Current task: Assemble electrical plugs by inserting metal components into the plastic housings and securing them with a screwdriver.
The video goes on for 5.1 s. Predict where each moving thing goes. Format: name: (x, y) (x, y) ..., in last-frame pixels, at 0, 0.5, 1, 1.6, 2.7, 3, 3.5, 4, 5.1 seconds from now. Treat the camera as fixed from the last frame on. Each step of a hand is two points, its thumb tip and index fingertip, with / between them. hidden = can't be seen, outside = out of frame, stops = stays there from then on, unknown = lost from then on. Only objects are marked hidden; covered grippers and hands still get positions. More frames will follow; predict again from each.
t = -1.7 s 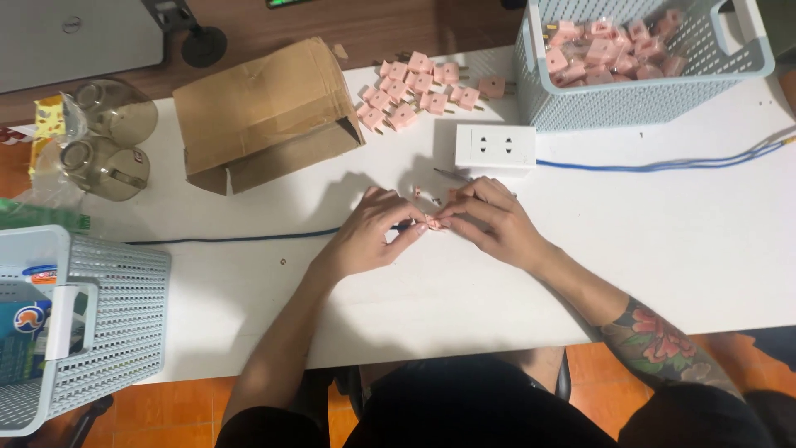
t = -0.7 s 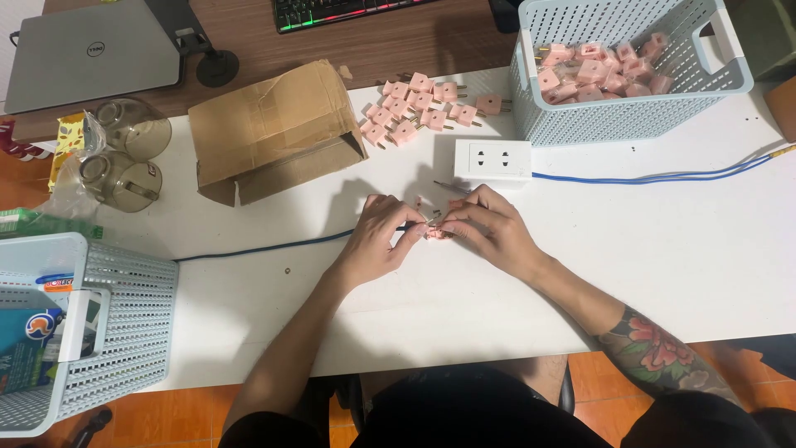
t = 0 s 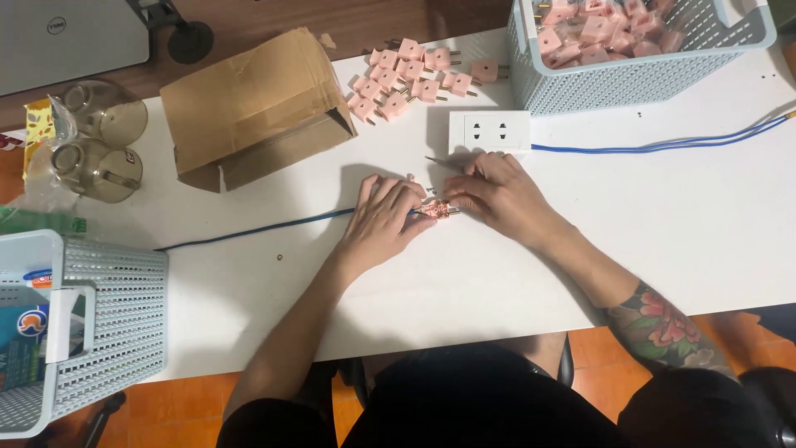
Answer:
dark blue cable: (280, 225) (275, 225) (273, 226) (274, 224) (263, 226) (260, 228) stops
left hand: (434, 222)/(416, 211) (432, 220)/(418, 216) (430, 216)/(419, 214) (415, 205)/(417, 216) (425, 209)/(418, 213) (432, 214)/(416, 211) (416, 197)/(411, 208) (422, 204)/(414, 212) (423, 203)/(415, 209)
right hand: (447, 204)/(451, 189) (448, 203)/(455, 192) (441, 211)/(439, 202) (440, 208)/(438, 204) (434, 207)/(434, 203) (436, 202)/(437, 196) (446, 195)/(445, 186) (443, 201)/(443, 194) (438, 202)/(438, 191)

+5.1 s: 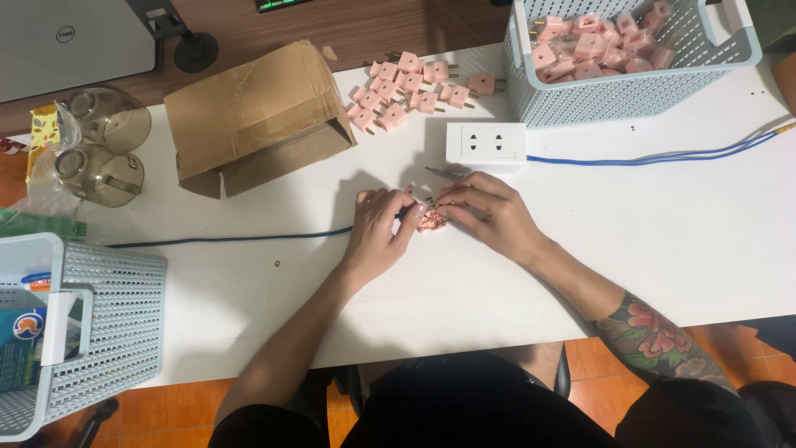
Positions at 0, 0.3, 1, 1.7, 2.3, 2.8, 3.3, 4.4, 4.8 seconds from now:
brass plug pin: (435, 204) (433, 204) (434, 214) (439, 217) (443, 219) (445, 216) stops
left hand: (423, 211)/(415, 216) (421, 210)/(412, 216) (433, 243)/(425, 203) (423, 233)/(432, 212) (424, 233)/(436, 215) (422, 231)/(435, 217) (421, 230)/(439, 213) stops
right hand: (438, 210)/(437, 200) (438, 209)/(439, 201) (437, 216)/(438, 207) (441, 220)/(440, 213) (442, 219)/(443, 217) (444, 221)/(444, 217) (469, 191)/(474, 183) (475, 150)/(477, 100) (461, 183)/(457, 137)

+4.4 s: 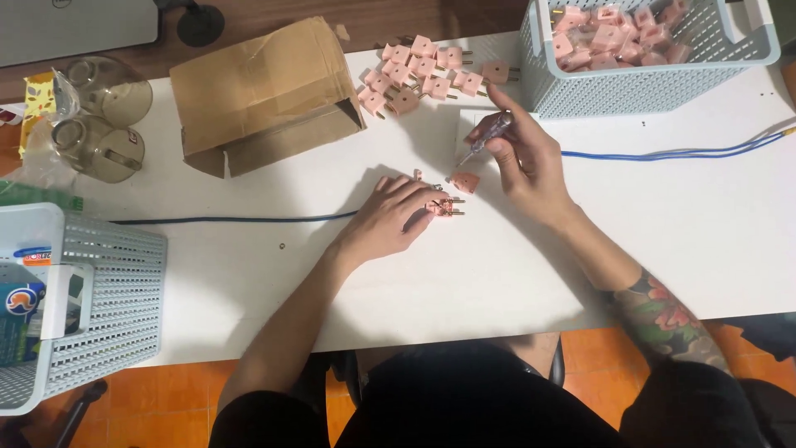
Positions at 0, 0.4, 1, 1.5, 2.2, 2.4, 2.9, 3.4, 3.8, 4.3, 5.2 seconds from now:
clear-handled screwdriver: (479, 143) (470, 170) (465, 174) (454, 178) (454, 185) (451, 184) (455, 190) stops
left hand: (431, 217)/(446, 198) (432, 220)/(445, 202) (434, 218)/(443, 204) (434, 212)/(439, 201) (436, 214)/(436, 207) stops
right hand: (489, 139)/(494, 89) (473, 174)/(471, 126) (467, 181)/(460, 139) (451, 188)/(451, 147) (451, 187)/(442, 160) (452, 186)/(444, 163) (450, 189)/(441, 164) (447, 193)/(443, 173) stops

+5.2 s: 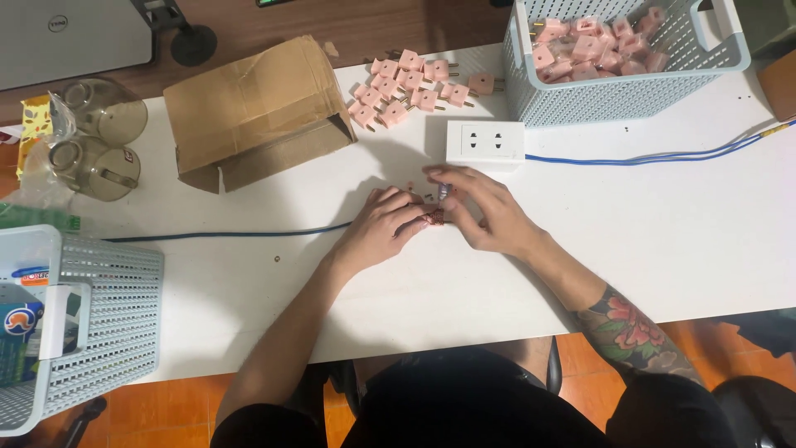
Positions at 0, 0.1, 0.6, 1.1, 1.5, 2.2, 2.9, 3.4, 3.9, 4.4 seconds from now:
clear-handled screwdriver: (443, 195) (443, 195) (445, 195) (439, 195) (436, 198) (448, 197) (445, 200) (449, 193) (451, 190) (476, 197)
right hand: (442, 201)/(429, 175) (437, 201)/(432, 174) (442, 196)/(430, 174) (439, 196)/(428, 175) (440, 200)/(428, 183) (447, 199)/(436, 183) (440, 205)/(436, 186) (441, 201)/(442, 177) (438, 197)/(442, 174) (453, 199)/(448, 190)

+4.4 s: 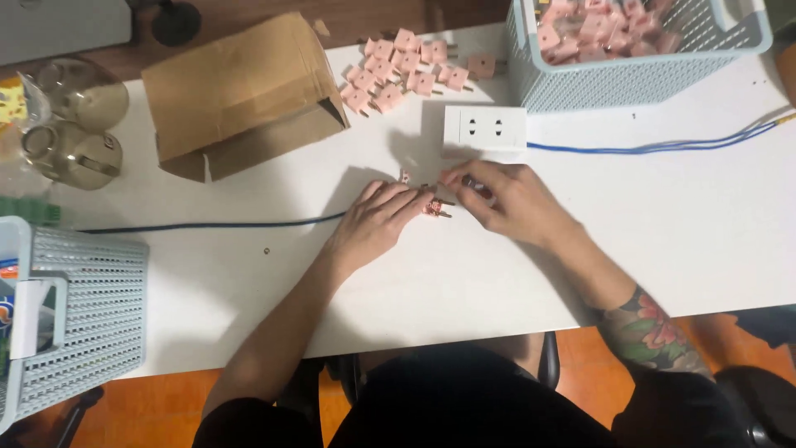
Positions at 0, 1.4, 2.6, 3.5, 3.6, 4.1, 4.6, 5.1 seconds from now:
clear-handled screwdriver: (476, 187) (476, 218) (476, 218) (473, 217) (473, 217) (469, 222) stops
left hand: (418, 209)/(434, 197) (429, 215)/(425, 215) (425, 216)/(428, 205) (427, 216)/(427, 207) (428, 217)/(427, 208) (425, 220)/(426, 212) (422, 221)/(425, 215) (419, 220)/(434, 216)
right hand: (452, 189)/(448, 180) (442, 215)/(443, 210) (460, 220)/(457, 216) (446, 220)/(449, 215) (446, 221)/(451, 215) (447, 222)/(448, 218) (450, 224)/(444, 221) (457, 225)/(455, 222)

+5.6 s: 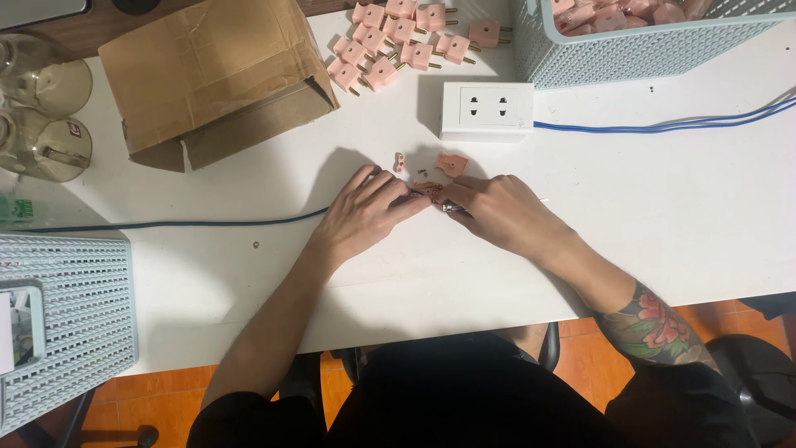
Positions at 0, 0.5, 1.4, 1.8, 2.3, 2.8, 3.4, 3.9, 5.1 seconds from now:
dark blue cable: (224, 224) (223, 224) (228, 223) (227, 224) (227, 224) (237, 226) (250, 219) stops
clear-handled screwdriver: (461, 207) (462, 210) (456, 168) (456, 172) (455, 178) (449, 179) stops
right hand: (452, 208)/(446, 205) (453, 210)/(442, 205) (452, 181)/(441, 146) (452, 183)/(442, 152) (448, 189)/(437, 157) (447, 188)/(434, 157) (438, 191)/(425, 161) (447, 172)/(430, 146) (437, 184)/(426, 151)

